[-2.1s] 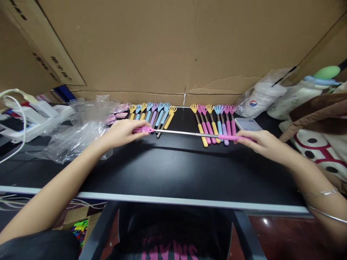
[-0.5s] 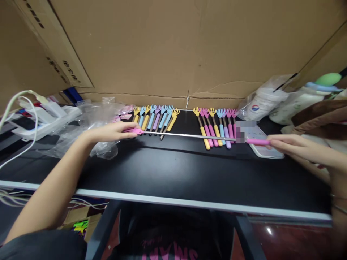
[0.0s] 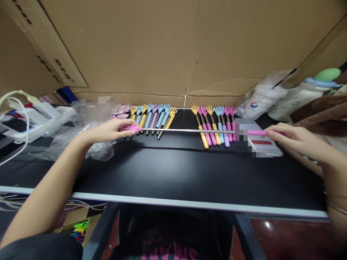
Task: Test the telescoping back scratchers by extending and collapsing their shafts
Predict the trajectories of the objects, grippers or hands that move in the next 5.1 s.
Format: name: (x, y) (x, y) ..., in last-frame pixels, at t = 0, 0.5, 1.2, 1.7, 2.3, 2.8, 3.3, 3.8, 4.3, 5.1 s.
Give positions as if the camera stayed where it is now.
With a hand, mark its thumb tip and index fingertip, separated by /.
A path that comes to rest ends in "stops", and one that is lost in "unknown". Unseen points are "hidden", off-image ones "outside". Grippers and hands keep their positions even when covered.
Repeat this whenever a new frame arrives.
pink telescoping back scratcher: (197, 131) (198, 129) (197, 124) (195, 127) (194, 118) (194, 116) (197, 117) (201, 119) (197, 119) (191, 119)
left hand: (137, 133)/(137, 133) (143, 131)/(140, 130) (122, 127)/(125, 126) (121, 127)/(124, 125) (101, 100)/(104, 103) (100, 101)/(103, 103) (107, 105)/(109, 105) (113, 109)/(114, 106) (111, 108)/(104, 100) (108, 111)/(100, 100)
right hand: (267, 135)/(263, 136) (252, 134)/(248, 132) (273, 128)/(267, 125) (267, 132)/(263, 130) (273, 130)/(271, 125) (291, 120)/(292, 116) (292, 122)/(295, 115) (294, 121)/(300, 115) (291, 121)/(295, 116) (283, 122)/(286, 115)

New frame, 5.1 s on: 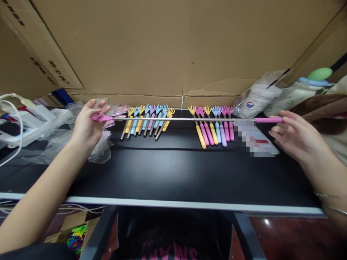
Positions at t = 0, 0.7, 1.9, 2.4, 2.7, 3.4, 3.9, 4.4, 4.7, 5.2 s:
pink telescoping back scratcher: (188, 119) (188, 119) (196, 124) (194, 126) (193, 128) (193, 138) (192, 137) (191, 136) (186, 137) (191, 132)
left hand: (104, 113)/(95, 102) (113, 109)/(114, 99) (137, 129)/(137, 127) (131, 127)/(131, 125) (133, 127)/(132, 126) (149, 138)/(150, 136) (148, 135)/(149, 134) (155, 133)/(157, 132) (164, 136)/(167, 135) (169, 133)/(166, 130)
right hand: (278, 121)/(281, 114) (267, 121)/(260, 112) (265, 123)/(268, 119) (264, 129)/(267, 129) (259, 131)/(260, 133) (242, 142)/(239, 144) (238, 142)/(236, 145) (229, 140)/(228, 149) (213, 137)/(220, 151) (216, 131)/(223, 141)

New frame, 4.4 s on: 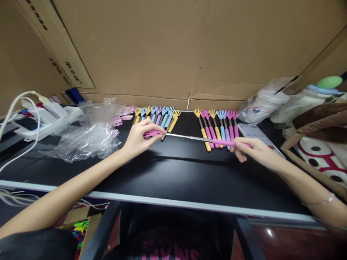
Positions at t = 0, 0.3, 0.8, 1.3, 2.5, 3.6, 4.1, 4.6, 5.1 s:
pink telescoping back scratcher: (197, 139) (192, 139) (198, 134) (193, 145) (197, 134) (198, 134) (199, 127) (198, 129) (197, 130)
left hand: (162, 134)/(164, 133) (171, 137)/(174, 136) (176, 134)/(173, 132) (182, 142)/(177, 141) (168, 134)/(163, 134) (158, 137)/(152, 142) (135, 127)/(132, 132) (135, 126)/(131, 133) (134, 127)/(135, 130)
right hand: (235, 144)/(233, 153) (219, 140)/(226, 155) (222, 135)/(229, 145) (201, 147)/(206, 147) (224, 138)/(228, 139) (230, 138)/(226, 137) (259, 134)/(252, 134) unknown

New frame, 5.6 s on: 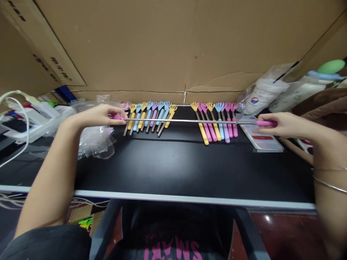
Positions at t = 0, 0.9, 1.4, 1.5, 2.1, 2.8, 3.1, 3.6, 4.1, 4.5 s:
pink telescoping back scratcher: (195, 121) (198, 117) (195, 126) (195, 125) (193, 120) (193, 123) (193, 132) (194, 128) (196, 123) (194, 126)
right hand: (252, 131)/(266, 128) (263, 120)/(265, 118) (238, 127)/(239, 126) (239, 127)/(239, 125) (246, 123)/(251, 122) (241, 125)/(245, 123) (228, 131)/(230, 130) (228, 130)/(234, 129) (236, 125)/(240, 123) (229, 129)/(232, 130)

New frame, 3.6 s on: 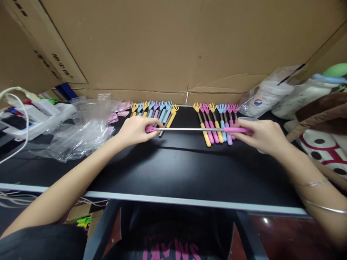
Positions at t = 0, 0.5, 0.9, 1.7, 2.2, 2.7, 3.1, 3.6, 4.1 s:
pink telescoping back scratcher: (196, 129) (198, 125) (196, 127) (196, 133) (194, 137) (196, 138) (196, 132) (195, 127) (196, 130)
left hand: (158, 131)/(159, 128) (154, 123)/(150, 129) (153, 123)/(150, 129) (163, 129)/(159, 134) (173, 133)/(170, 137) (174, 137)/(172, 140) (165, 128)/(163, 131) (153, 124)/(149, 127) (150, 128)/(145, 132)
right hand: (231, 132)/(237, 132) (239, 127)/(243, 126) (232, 132)/(235, 132) (224, 138)/(225, 137) (211, 143)/(212, 142) (215, 142)/(217, 140) (220, 137)/(224, 137) (231, 133)/(235, 136) (235, 137)/(228, 136)

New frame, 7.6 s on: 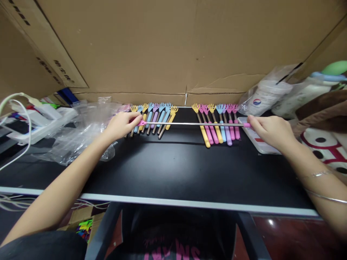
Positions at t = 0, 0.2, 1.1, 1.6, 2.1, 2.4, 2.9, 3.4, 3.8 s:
pink telescoping back scratcher: (197, 124) (197, 124) (198, 131) (196, 125) (192, 124) (194, 122) (196, 137) (194, 137) (194, 140)
left hand: (142, 118)/(135, 126) (141, 117)/(134, 125) (160, 130)/(157, 131) (148, 116)/(150, 121) (147, 115)/(147, 118) (149, 117)/(145, 115) (170, 140)/(168, 135) (170, 140)/(169, 134) (172, 142)/(172, 138)
right hand: (248, 120)/(250, 129) (247, 120)/(249, 129) (231, 128)/(236, 138) (239, 127)/(237, 126) (235, 130)/(231, 126) (236, 128)/(234, 123) (218, 140)/(217, 138) (215, 144)/(215, 139) (215, 145)/(213, 140)

